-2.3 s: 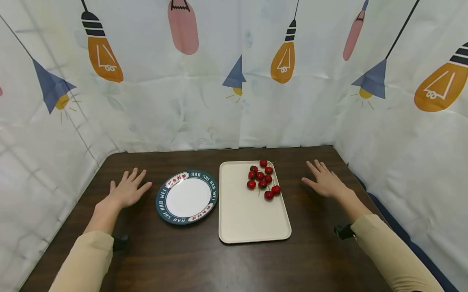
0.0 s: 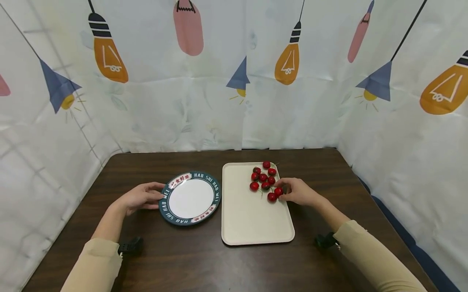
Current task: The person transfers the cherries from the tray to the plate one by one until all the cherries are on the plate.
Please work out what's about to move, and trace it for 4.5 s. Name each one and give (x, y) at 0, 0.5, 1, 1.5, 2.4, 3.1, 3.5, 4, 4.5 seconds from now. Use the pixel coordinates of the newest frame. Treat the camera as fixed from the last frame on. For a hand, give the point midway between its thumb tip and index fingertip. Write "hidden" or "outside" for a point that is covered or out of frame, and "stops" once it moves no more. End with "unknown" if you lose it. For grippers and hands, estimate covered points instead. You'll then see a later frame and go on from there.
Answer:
red cherry: (279, 191) (279, 191) (279, 183) (273, 179) (258, 181) (237, 187) (223, 192) (212, 192) (199, 198)
right hand: (270, 195) (271, 195) (271, 187) (265, 182) (251, 184) (227, 190) (213, 196) (202, 196) (187, 203)

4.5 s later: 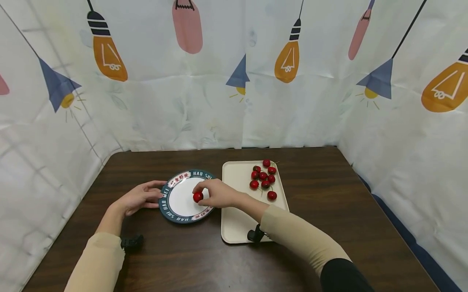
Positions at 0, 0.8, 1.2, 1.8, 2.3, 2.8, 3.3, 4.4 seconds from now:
right hand: (187, 201) (194, 194) (206, 195) (226, 190) (242, 186) (258, 179) (264, 177) (263, 180)

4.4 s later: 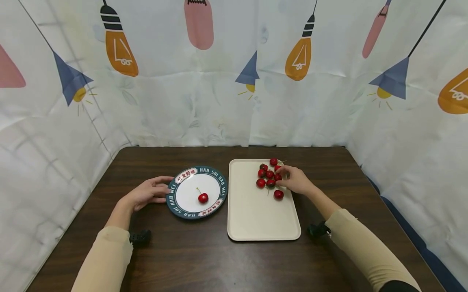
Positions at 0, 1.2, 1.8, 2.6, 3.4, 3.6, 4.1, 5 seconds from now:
red cherry: (278, 177) (277, 171) (271, 171) (251, 175) (237, 185) (233, 187) (222, 192) (205, 197)
right hand: (270, 179) (269, 172) (263, 173) (243, 177) (227, 188) (223, 190) (212, 195) (195, 200)

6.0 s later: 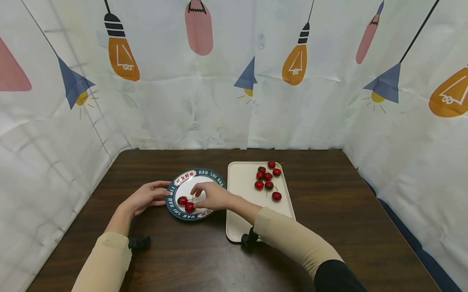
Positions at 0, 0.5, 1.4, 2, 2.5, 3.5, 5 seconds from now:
red cherry: (276, 196) (276, 196) (276, 196) (276, 196) (276, 196) (277, 195) (270, 181)
right hand: (184, 202) (200, 196) (236, 195) (253, 196) (267, 193) (268, 198) (262, 184)

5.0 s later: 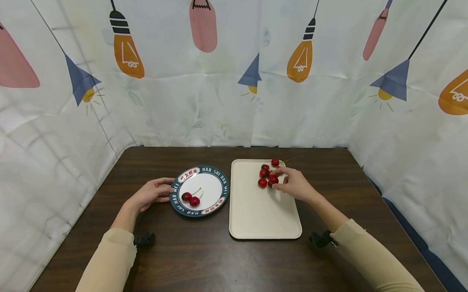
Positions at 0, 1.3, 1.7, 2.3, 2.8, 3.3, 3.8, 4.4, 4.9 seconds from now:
red cherry: (273, 179) (238, 184) (225, 191) (211, 198) (206, 201) stops
right hand: (265, 182) (229, 187) (215, 195) (201, 203) (197, 205) (211, 199) (231, 193) (253, 188) (264, 183)

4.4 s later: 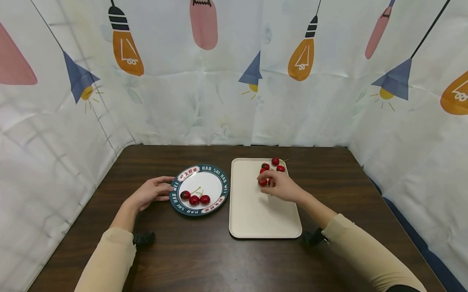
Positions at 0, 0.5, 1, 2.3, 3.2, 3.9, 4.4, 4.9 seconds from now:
red cherry: (273, 182) (273, 182) (272, 182) (273, 180) (263, 172) (240, 181) (228, 191) (221, 196)
red cherry: (263, 172) (263, 172) (263, 172) (253, 169) (246, 166) stops
right hand: (253, 187) (265, 183) (266, 183) (265, 183) (255, 175) (232, 185) (219, 194) (213, 195)

